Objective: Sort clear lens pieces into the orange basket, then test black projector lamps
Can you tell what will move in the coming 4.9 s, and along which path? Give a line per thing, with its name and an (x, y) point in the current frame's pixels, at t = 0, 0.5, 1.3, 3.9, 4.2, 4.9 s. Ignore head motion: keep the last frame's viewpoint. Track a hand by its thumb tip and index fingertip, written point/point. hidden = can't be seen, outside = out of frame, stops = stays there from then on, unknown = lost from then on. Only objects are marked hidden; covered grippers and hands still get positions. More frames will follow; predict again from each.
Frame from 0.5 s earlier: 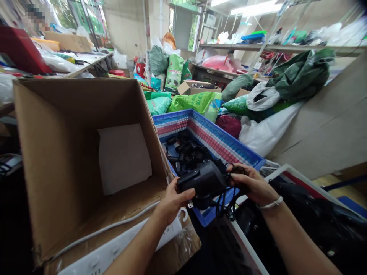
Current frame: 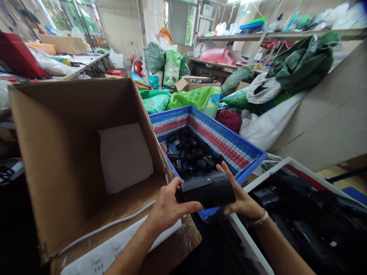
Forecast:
black projector lamp: (208, 191) (182, 200) (140, 187) (113, 213) (133, 206) (135, 208)
left hand: (201, 204)/(187, 194) (175, 215)/(171, 204) (109, 227)/(102, 214) (90, 237)/(86, 224) (92, 237)/(91, 223) (97, 238)/(97, 222)
right hand: (223, 211)/(220, 166) (196, 218)/(197, 176) (194, 211)/(196, 205) unknown

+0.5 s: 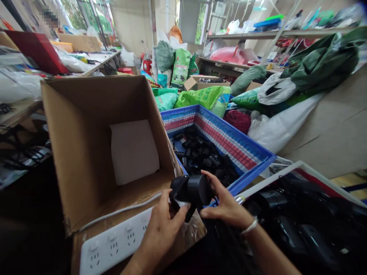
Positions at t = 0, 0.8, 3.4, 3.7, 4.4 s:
black projector lamp: (192, 190) (154, 175) (130, 196) (145, 193) (148, 195)
left hand: (186, 202)/(181, 194) (131, 204)/(123, 194) (111, 214)/(107, 203) (113, 214)/(111, 202) (117, 215)/(116, 203)
right hand: (205, 207)/(207, 170) (202, 203)/(204, 198) unknown

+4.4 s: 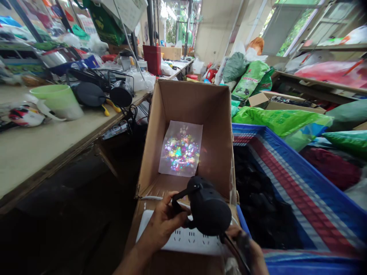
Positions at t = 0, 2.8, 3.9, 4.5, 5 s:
black projector lamp: hidden (272, 217) (254, 262) (233, 268) (205, 210)
left hand: (187, 212)/(183, 197) (254, 234)/(243, 223) (233, 271)/(223, 228) outside/(220, 238) (188, 227)/(177, 206)
right hand: (229, 235)/(228, 239) (304, 214)/(290, 224) outside/(275, 250) (246, 263)/(234, 239) (273, 234)/(279, 218)

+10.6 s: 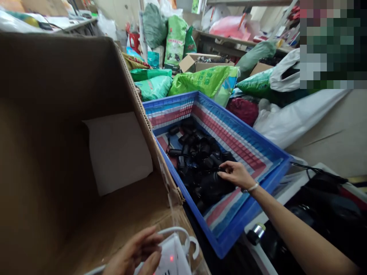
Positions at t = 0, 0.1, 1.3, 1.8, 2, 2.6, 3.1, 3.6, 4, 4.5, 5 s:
black projector lamp: (217, 186) (231, 205) outside outside (180, 266) outside outside outside outside outside outside
right hand: (218, 172)/(219, 169) (238, 189)/(236, 181) outside/(191, 270) unknown

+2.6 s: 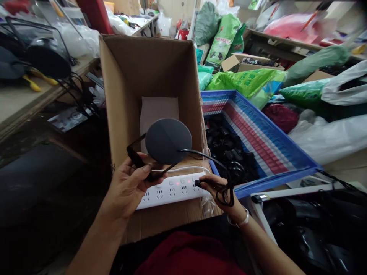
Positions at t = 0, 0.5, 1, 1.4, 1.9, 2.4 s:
black projector lamp: (167, 142) (170, 160) (172, 166) (172, 167) (171, 166) (178, 166)
left hand: (151, 166)/(146, 157) (155, 170)/(150, 161) (150, 170)/(148, 160) (150, 171)/(146, 161) (149, 171)/(146, 162) (158, 175)/(153, 166)
right hand: (202, 184)/(200, 181) (199, 191)/(194, 187) (198, 191)/(195, 186) (194, 189)/(193, 187) (194, 188)/(192, 187) (200, 183)/(201, 183)

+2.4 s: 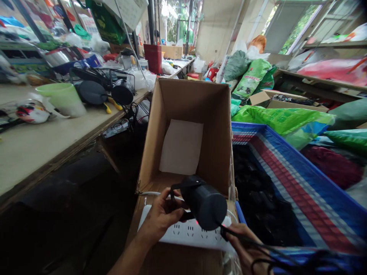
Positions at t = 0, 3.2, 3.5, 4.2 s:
black projector lamp: hidden (287, 224) (280, 249) (238, 258)
left hand: (184, 210)/(180, 197) (252, 220)/(237, 204) unknown
right hand: (226, 233)/(227, 232) outside outside outside/(253, 234)

